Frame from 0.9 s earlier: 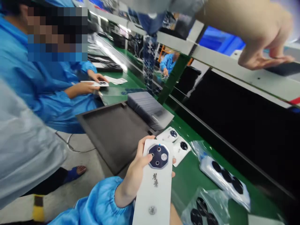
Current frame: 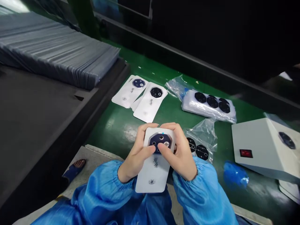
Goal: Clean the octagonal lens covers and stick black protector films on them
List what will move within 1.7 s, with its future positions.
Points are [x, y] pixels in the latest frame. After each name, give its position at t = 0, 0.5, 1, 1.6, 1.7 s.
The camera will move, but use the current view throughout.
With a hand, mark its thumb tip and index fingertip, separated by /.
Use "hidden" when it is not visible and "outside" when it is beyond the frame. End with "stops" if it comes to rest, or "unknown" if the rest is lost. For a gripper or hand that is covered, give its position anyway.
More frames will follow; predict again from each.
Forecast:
white phone back cover with octagonal lens: [155, 161] [154, 155] [157, 154] [157, 156] [158, 157]
left hand: [156, 144]/[153, 127] [157, 143]/[156, 125] [157, 144]/[161, 128] [158, 146]/[158, 126] [157, 146]/[157, 126]
right hand: [159, 142]/[161, 131] [158, 142]/[162, 130] [161, 144]/[166, 135] [161, 143]/[162, 130] [164, 139]/[162, 128]

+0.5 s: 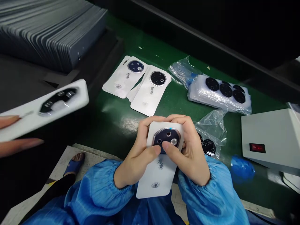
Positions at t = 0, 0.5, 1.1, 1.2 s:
left hand: [163, 144]/[161, 121] [162, 146]/[168, 125] [164, 148]/[163, 122] [163, 147]/[162, 121]
right hand: [164, 142]/[168, 127] [167, 145]/[174, 133] [167, 144]/[168, 127] [171, 139]/[169, 124]

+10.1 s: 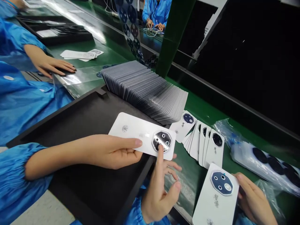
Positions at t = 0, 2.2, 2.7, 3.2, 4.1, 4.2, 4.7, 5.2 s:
white phone back cover with octagonal lens: [216, 199] [209, 201] [211, 193] [207, 207] outside outside outside outside
blue-tinted lens film: [222, 183] [213, 201] [214, 196] [212, 198] [237, 217] [236, 217] outside outside

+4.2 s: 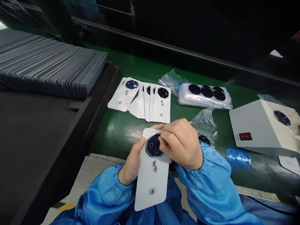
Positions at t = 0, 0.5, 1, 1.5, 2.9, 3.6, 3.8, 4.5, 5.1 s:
white phone back cover with octagonal lens: [148, 163] [146, 172] outside outside outside [149, 169] [151, 163] outside outside
blue-tinted lens film: [155, 145] [207, 154] [238, 159] hidden hidden hidden hidden hidden hidden
right hand: [162, 134]/[161, 142] outside [236, 163]/[235, 158] outside unknown

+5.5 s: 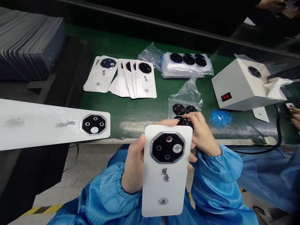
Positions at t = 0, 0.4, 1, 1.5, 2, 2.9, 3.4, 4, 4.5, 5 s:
white phone back cover with octagonal lens: [166, 171] [165, 177] [170, 190] [172, 195] [175, 195] [158, 141] [160, 140] [160, 141] [162, 138] [165, 138]
white cleaning cloth: [277, 88] [277, 88] [277, 88] [277, 88] [277, 88] [277, 88] [278, 91] [256, 131] [197, 141] [183, 137]
left hand: [151, 130]/[173, 120] [147, 131]/[172, 121] [150, 135]/[178, 119] [151, 139]/[181, 120] [152, 134]/[182, 124] [152, 110]/[160, 101] [151, 108]/[158, 101] [153, 109]/[160, 101] [151, 108]/[163, 100] [154, 111]/[170, 104]
right hand: [179, 128]/[181, 117] [180, 127]/[181, 118] [183, 125]/[182, 119] [183, 125]/[182, 119] [183, 125]/[181, 119] [243, 112]/[235, 113] [270, 97]/[279, 95] outside [208, 135]/[205, 136] [176, 132]/[174, 134]

